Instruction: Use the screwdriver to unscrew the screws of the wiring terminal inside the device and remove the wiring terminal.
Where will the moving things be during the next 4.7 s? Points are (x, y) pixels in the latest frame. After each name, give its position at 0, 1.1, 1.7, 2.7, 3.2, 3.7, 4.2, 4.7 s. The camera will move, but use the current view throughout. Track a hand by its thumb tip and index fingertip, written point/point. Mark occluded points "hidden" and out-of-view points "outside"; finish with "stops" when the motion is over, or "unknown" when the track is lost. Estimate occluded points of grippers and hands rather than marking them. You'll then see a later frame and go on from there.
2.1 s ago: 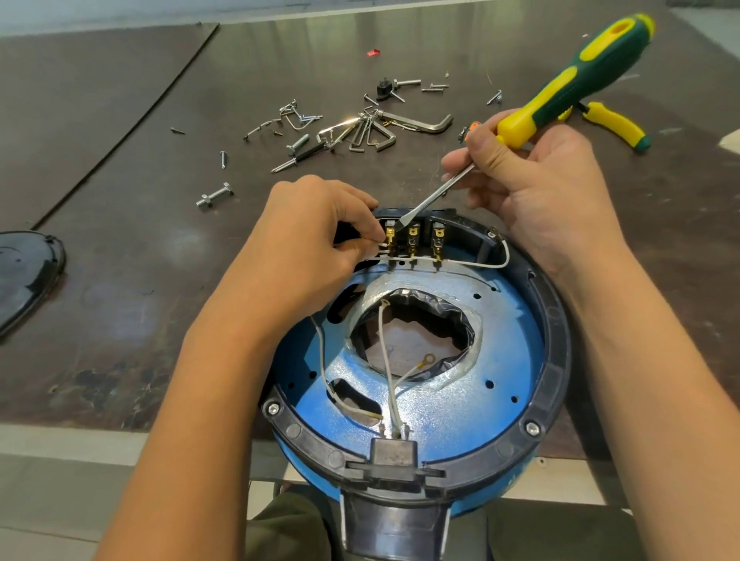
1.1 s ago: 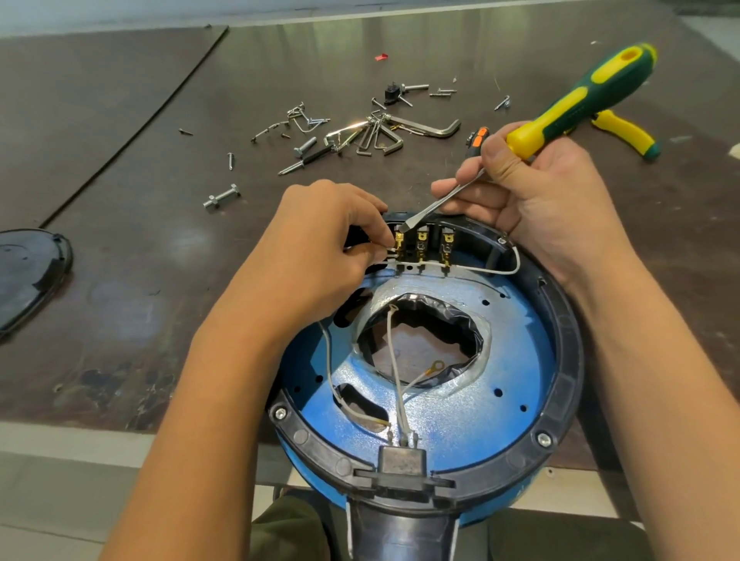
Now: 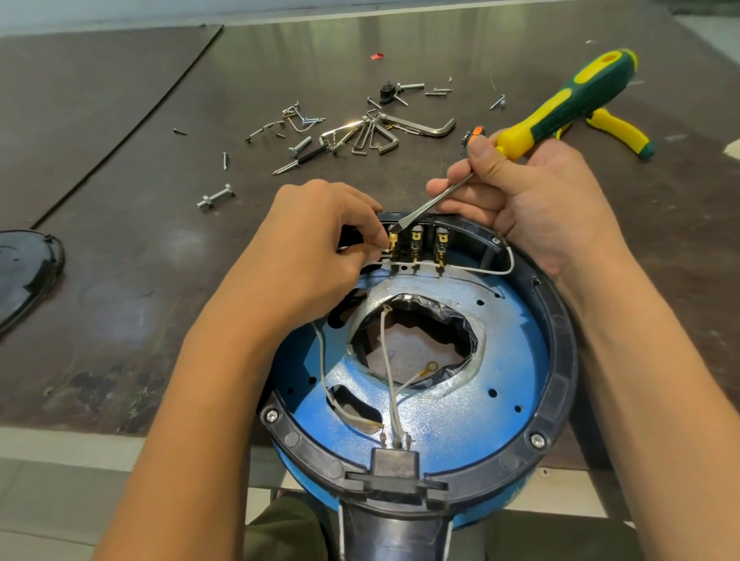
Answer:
green and yellow flathead screwdriver: (530, 132) (529, 130) (548, 126) (505, 140) (497, 120) (520, 115) stops
left hand: (373, 247)/(392, 243) (377, 251)/(393, 248) (388, 255)/(394, 219) (398, 246)/(380, 255) (396, 248)/(375, 255) (393, 246)/(375, 254) (393, 252)/(376, 254) (395, 256)/(380, 256)
right hand: (468, 142)/(474, 156) (470, 139)/(475, 160) (485, 136)/(499, 138) (410, 175)/(431, 173) (409, 164)/(431, 163) (440, 144)/(454, 153) stops

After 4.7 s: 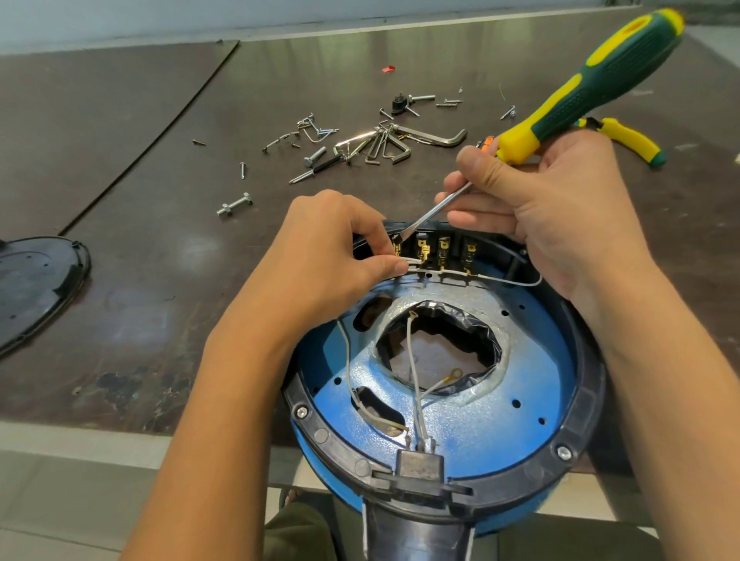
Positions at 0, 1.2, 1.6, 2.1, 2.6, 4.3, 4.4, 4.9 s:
green and yellow flathead screwdriver: (534, 132) (551, 117) (520, 148) (526, 206) (517, 148) (497, 198) (508, 171) (525, 143)
white wire with brass terminals: hidden (362, 199) (384, 200) stops
left hand: (413, 262)/(398, 261) (356, 213)/(361, 171) (395, 260)/(386, 263) (401, 262)/(395, 265) (399, 264)/(395, 267) stops
right hand: (458, 152)/(474, 162) (472, 140)/(486, 137) (437, 182)/(448, 174) (434, 236)/(435, 232) (430, 198)/(441, 196) (411, 236)/(413, 222) (422, 210)/(428, 198) (438, 188)/(450, 184)

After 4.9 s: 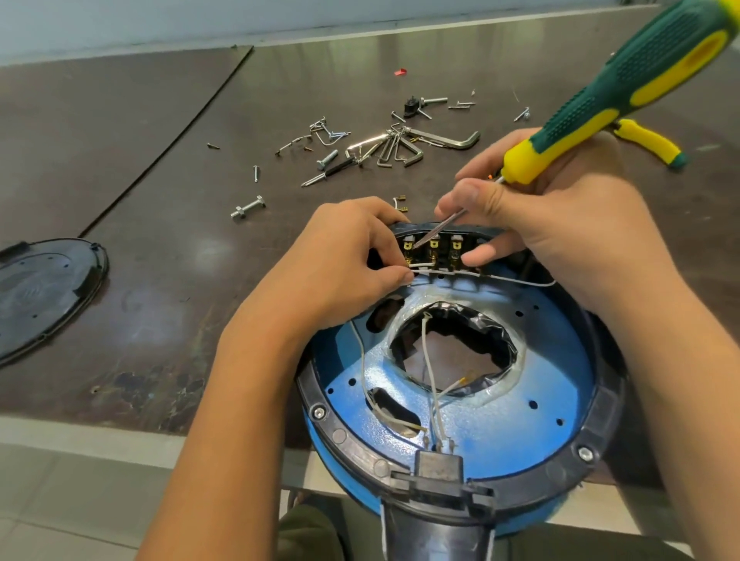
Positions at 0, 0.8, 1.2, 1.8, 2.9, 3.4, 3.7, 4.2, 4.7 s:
green and yellow flathead screwdriver: (543, 147) (539, 135) (538, 132) (547, 146) (586, 135) (585, 146) (584, 152) (582, 162) (589, 140)
left hand: (410, 272)/(407, 276) (410, 274)/(414, 277) (408, 273)/(414, 276) (404, 272)/(416, 275) (425, 280)/(417, 286) (437, 275)/(403, 283) (441, 270)/(431, 269) (438, 266)/(435, 266) (431, 268)/(436, 268)
right hand: (453, 192)/(466, 188) (455, 179)/(461, 179) (455, 176)/(467, 182) (467, 183)/(478, 190) (481, 179)/(503, 185) unknown

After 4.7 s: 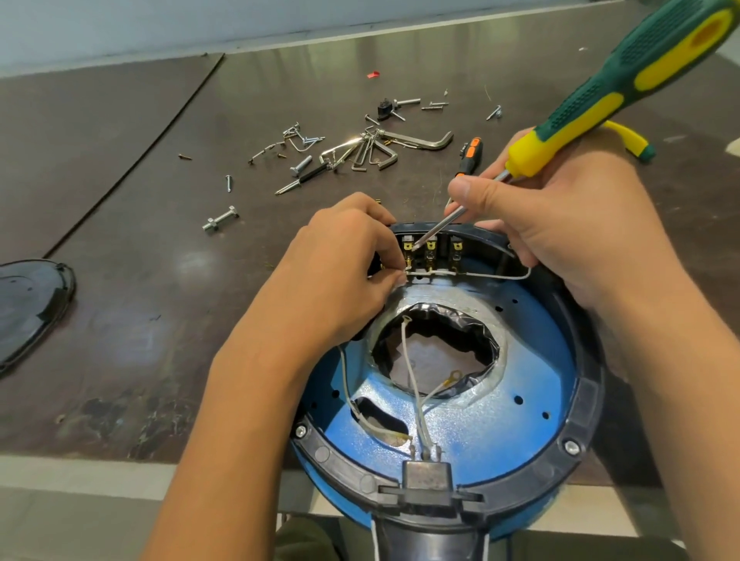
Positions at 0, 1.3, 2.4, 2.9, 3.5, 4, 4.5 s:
green and yellow flathead screwdriver: (548, 138) (551, 145) (547, 140) (537, 132) (553, 123) (585, 108) (590, 108)
short white jumper wire: hidden hidden hidden (411, 277) (417, 262) (390, 150) (377, 167)
left hand: (404, 273)/(408, 273) (396, 274)/(407, 274) (403, 275)/(414, 275) (406, 279)/(415, 279) (421, 268)/(422, 268) (388, 163)/(385, 151) (351, 188)/(357, 147)
right hand: (452, 177)/(477, 202) (455, 181)/(484, 199) (456, 179)/(475, 190) (454, 172)/(482, 171) (464, 158)/(489, 160) (494, 123)/(503, 142) (493, 131)/(515, 149)

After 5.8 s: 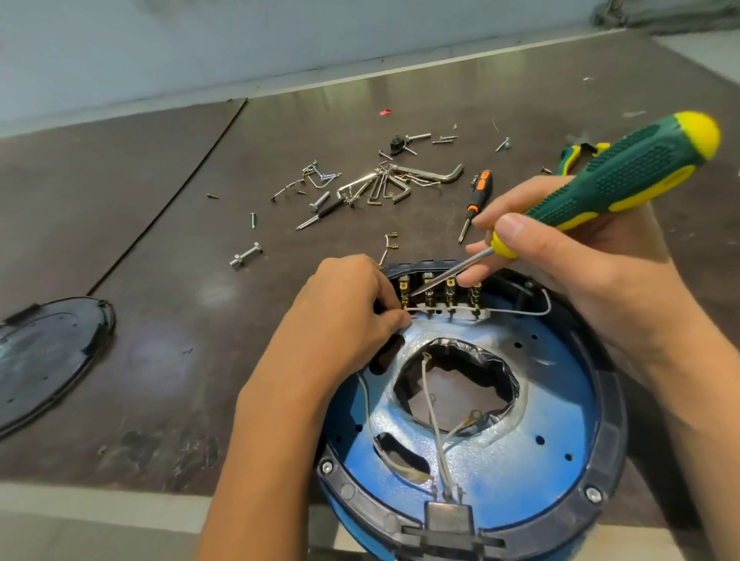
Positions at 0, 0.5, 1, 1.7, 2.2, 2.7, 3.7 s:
green and yellow flathead screwdriver: (534, 224) (514, 251) (513, 217) (514, 242) (524, 211) (526, 204) (534, 203)
right hand: (496, 220)/(475, 225) (452, 250)/(441, 262) (455, 187)/(459, 221) (454, 229)/(443, 249) (474, 190)/(477, 233) (483, 188)/(488, 223) (490, 182)/(495, 215)

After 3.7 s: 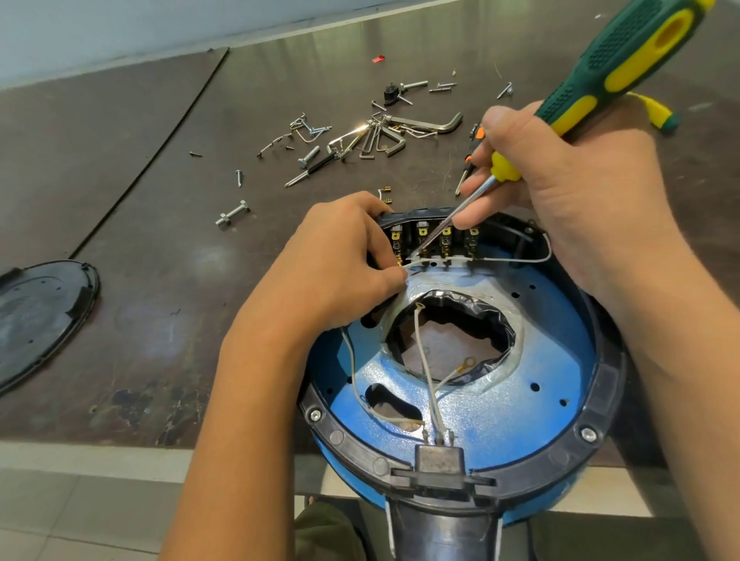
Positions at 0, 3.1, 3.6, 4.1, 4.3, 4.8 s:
green and yellow flathead screwdriver: (538, 135) (589, 164) (584, 151) (579, 139) (577, 135) (576, 131)
left hand: (400, 269)/(399, 285) (425, 273)/(437, 275) (426, 273)/(438, 271) (425, 273)/(439, 270) (425, 276)/(439, 273) (430, 278)/(442, 274)
right hand: (490, 113)/(495, 151) (523, 134)/(519, 182) unknown

